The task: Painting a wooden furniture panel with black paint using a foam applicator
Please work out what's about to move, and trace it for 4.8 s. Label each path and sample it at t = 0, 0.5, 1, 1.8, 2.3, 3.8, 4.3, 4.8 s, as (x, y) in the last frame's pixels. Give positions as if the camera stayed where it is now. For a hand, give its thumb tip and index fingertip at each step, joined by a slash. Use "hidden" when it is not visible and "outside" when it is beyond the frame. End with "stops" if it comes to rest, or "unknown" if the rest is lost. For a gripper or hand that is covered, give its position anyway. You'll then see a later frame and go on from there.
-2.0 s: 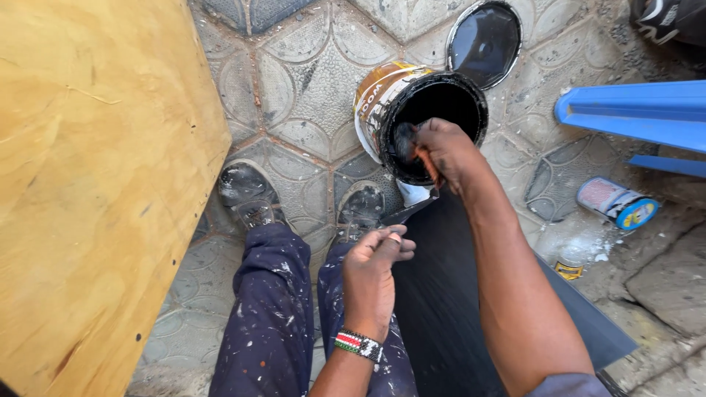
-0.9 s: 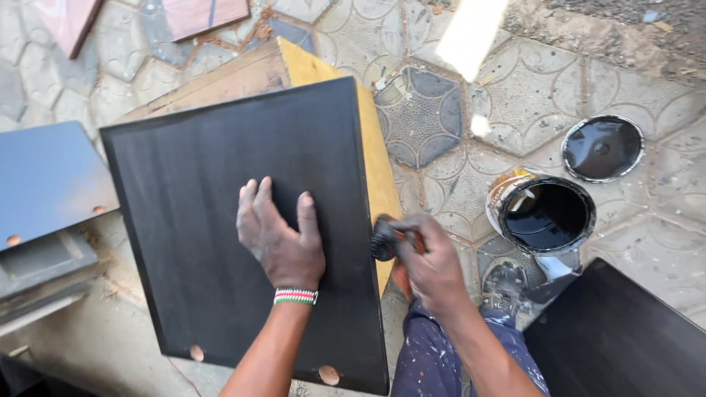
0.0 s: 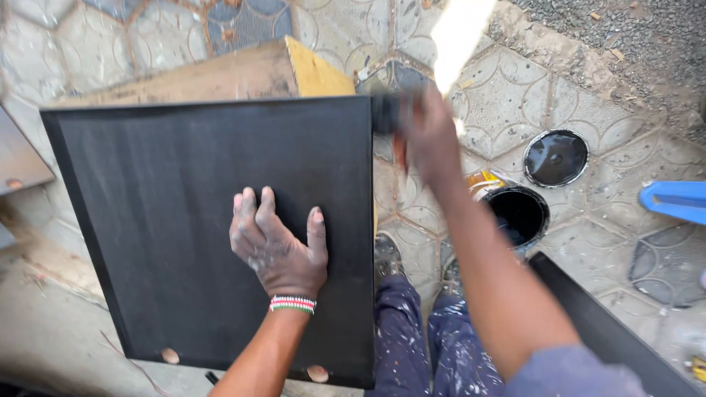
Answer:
black foam applicator with orange cloth: (388, 117) (399, 292) (385, 88) (390, 93) (385, 260) (387, 284) (391, 97) (384, 328)
right hand: (392, 112)/(395, 117) (402, 280)/(409, 277) (395, 81)/(411, 92) (394, 92)/(399, 102) (389, 245)/(392, 248) (394, 270)/(386, 264) (401, 99)/(406, 118) (392, 329)/(400, 333)

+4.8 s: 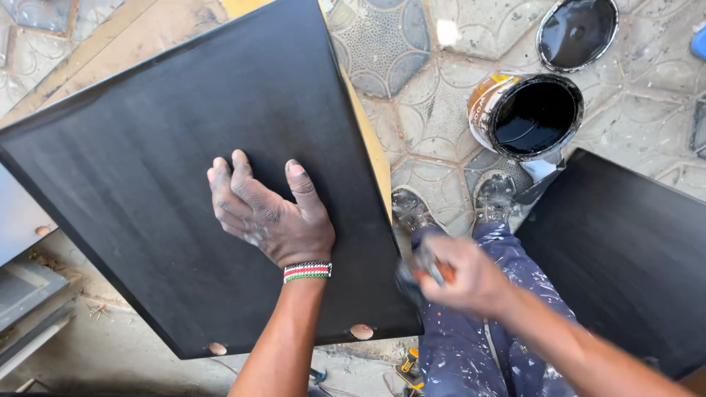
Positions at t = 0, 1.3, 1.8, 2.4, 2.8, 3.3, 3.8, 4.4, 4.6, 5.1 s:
black foam applicator with orange cloth: (416, 277) (396, 204) (313, 24) (446, 340) (400, 203) (438, 329) (420, 296) (446, 250) (450, 279) (478, 264)
left hand: (292, 167)/(239, 157) (291, 172)/(240, 163) (296, 166)/(237, 159) (296, 167)/(249, 159) (296, 168)/(255, 165) (294, 164)/(248, 159) (302, 169)/(248, 160) (305, 170)/(249, 162) (303, 174)/(252, 166) (314, 163)/(260, 152)
right hand: (425, 275)/(434, 278) (398, 191)/(399, 187) (333, 22)/(339, 3) (454, 343)/(452, 333) (400, 203)/(413, 204) (438, 326)/(429, 320) (416, 288)/(395, 286) (441, 241)/(428, 252) (441, 269)/(421, 279) (468, 260)/(442, 270)

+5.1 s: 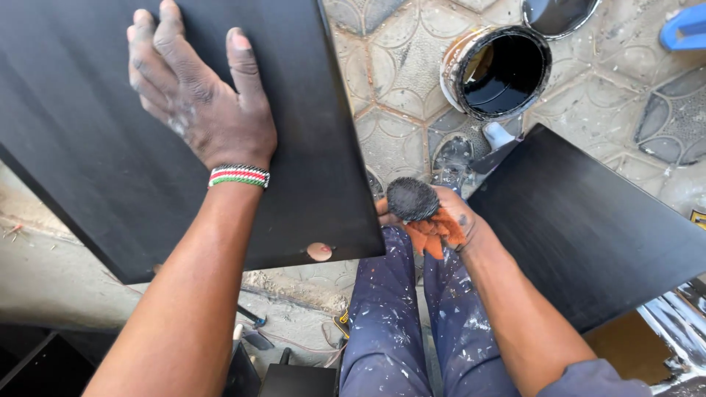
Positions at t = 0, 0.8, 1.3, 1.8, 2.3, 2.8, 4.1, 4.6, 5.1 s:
black foam applicator with orange cloth: (415, 204) (391, 184) outside outside (393, 211) (455, 234) (529, 33) (523, 95) (578, 68)
open bucket of black paint: (498, 71) (498, 71) (498, 71) (498, 71) (498, 71) (498, 71) (498, 71) (498, 71) (499, 87)
left hand: (232, 33)/(164, 7) (246, 37)/(179, 9) (256, 49)/(178, 15) (241, 32)/(165, 8) (241, 41)/(182, 39) (355, 284)/(367, 275) (456, 176)/(466, 171) (471, 168)/(478, 164) (480, 130)/(456, 126)
right hand: (404, 198)/(379, 208) (372, 168)/(365, 172) outside outside (390, 199)/(402, 195) (460, 227)/(447, 217) (538, 32)/(542, 32) (528, 93)/(533, 90) (568, 80)/(582, 78)

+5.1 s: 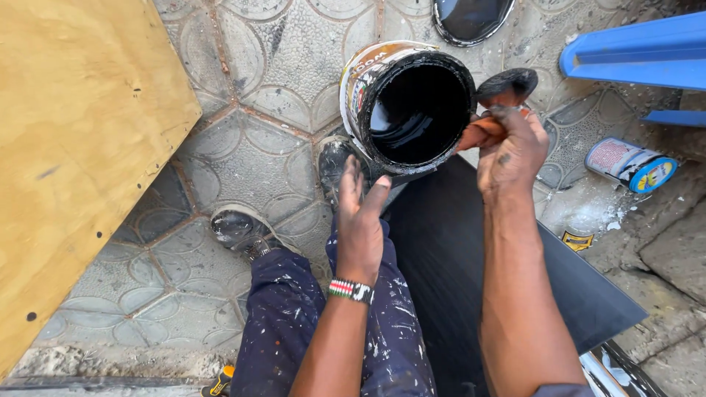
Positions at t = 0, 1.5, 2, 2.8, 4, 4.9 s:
black foam applicator with orange cloth: (503, 94) (502, 115) (506, 122) (404, 118) (412, 149) (395, 160)
left hand: (387, 178)/(351, 159) (375, 164)/(347, 145) (381, 145)/(353, 134) (376, 173)/(369, 162) (357, 167)/(351, 154) (331, 167)/(356, 159)
right hand: (492, 108)/(505, 106) (508, 117)/(502, 103) (505, 130)/(509, 127) (417, 92)/(415, 98) (410, 143)/(405, 145) (399, 150)/(399, 146)

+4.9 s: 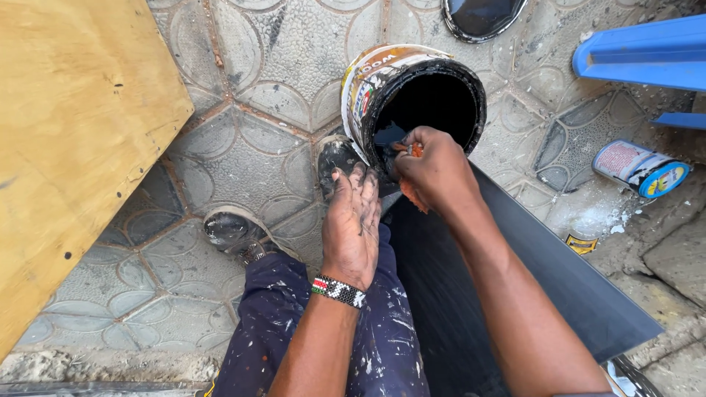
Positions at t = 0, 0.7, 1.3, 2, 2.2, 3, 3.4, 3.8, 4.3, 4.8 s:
black foam applicator with orange cloth: (398, 168) (412, 169) (405, 109) (403, 130) (400, 143) (419, 143) (392, 123) (413, 131) (401, 123) outside
left hand: (331, 176)/(357, 166) (326, 160)/(347, 149) (314, 163)/(335, 144) (324, 156)/(351, 148) (321, 157)/(351, 148) (318, 153)/(346, 140) (319, 148)/(342, 133) (318, 149)/(343, 134) (313, 152)/(341, 137) outside
right hand: (404, 158)/(403, 154) (420, 171)/(417, 161) (408, 90)/(417, 99) (412, 128)/(406, 112) (411, 133)/(401, 125) (418, 126)/(408, 127) (390, 126)/(389, 114) (416, 120)/(410, 120) (407, 124)/(403, 130) outside

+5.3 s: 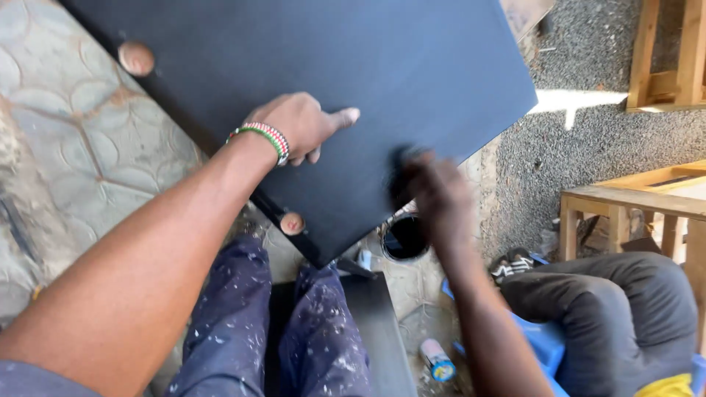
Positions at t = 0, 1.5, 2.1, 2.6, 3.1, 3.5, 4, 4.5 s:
black foam applicator with orange cloth: (406, 176) (404, 186) (536, 71) (424, 157) (270, 258) (383, 300) (399, 236) (390, 236)
left hand: (353, 117)/(311, 163) (359, 83)/(318, 143) (352, 84)/(307, 148) (346, 88)/(306, 149) (355, 82)/(310, 145) (385, 198)/(336, 232) (371, 281)/(369, 265) (375, 272)/(368, 255)
right hand: (425, 168)/(419, 159) (442, 192)/(430, 187) (538, 79)/(539, 74) (449, 159)/(443, 149) (276, 267)/(281, 266) (385, 300)/(385, 291) (402, 236)/(403, 242) (398, 233)/(395, 235)

